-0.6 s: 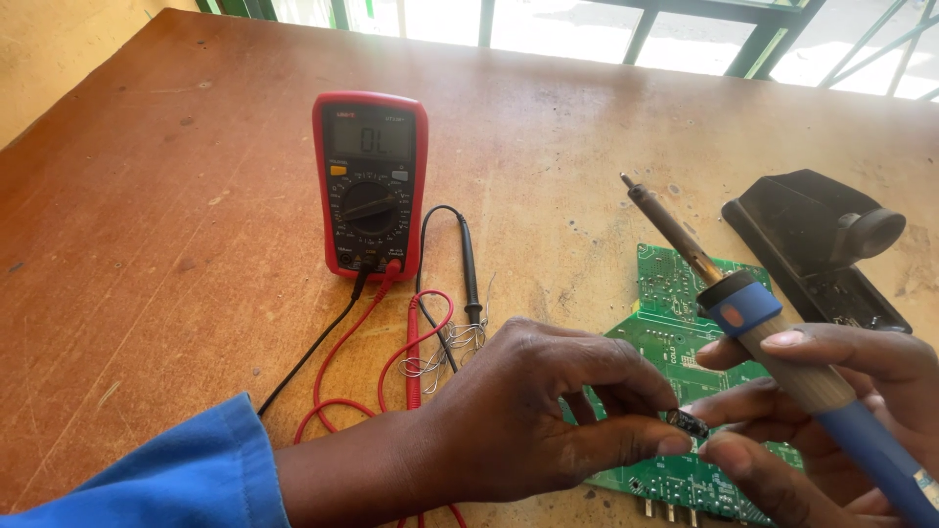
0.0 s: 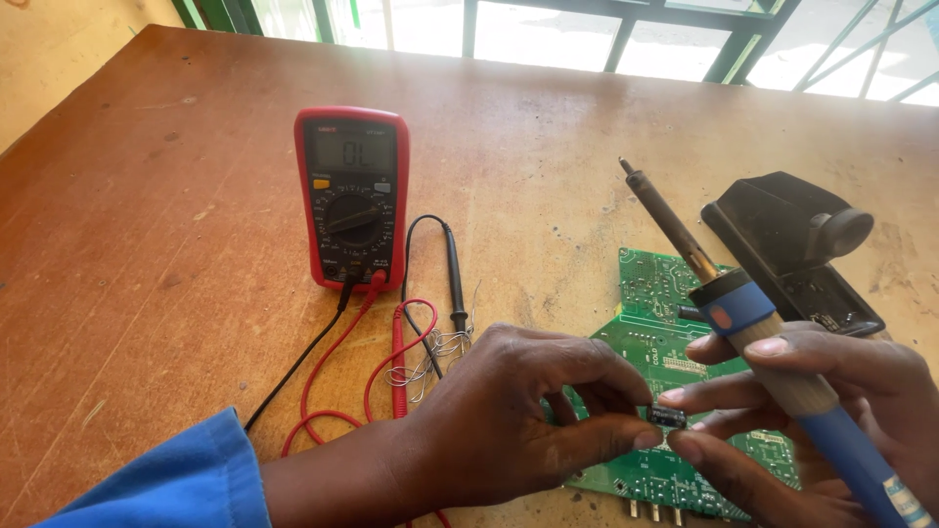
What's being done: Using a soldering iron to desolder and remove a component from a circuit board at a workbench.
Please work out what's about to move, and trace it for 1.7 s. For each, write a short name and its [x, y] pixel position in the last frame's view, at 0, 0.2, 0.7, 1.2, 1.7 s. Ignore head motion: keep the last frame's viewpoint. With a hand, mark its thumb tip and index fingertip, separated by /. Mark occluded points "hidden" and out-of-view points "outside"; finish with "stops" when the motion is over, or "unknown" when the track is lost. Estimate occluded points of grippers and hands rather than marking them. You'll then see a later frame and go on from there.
blue and grey soldering iron: [753, 331] [835, 289] outside outside [713, 346]
small black capacitor: [668, 417] [722, 349] [869, 278] hidden hidden
left hand: [656, 440]/[648, 413] [645, 419]/[636, 397] [623, 391]/[620, 377] [556, 325]/[575, 294] [580, 345]/[577, 322]
right hand: [688, 452]/[771, 335] [747, 374]/[845, 299] [878, 283]/outside [912, 277]/[932, 239] [666, 523]/[682, 384]

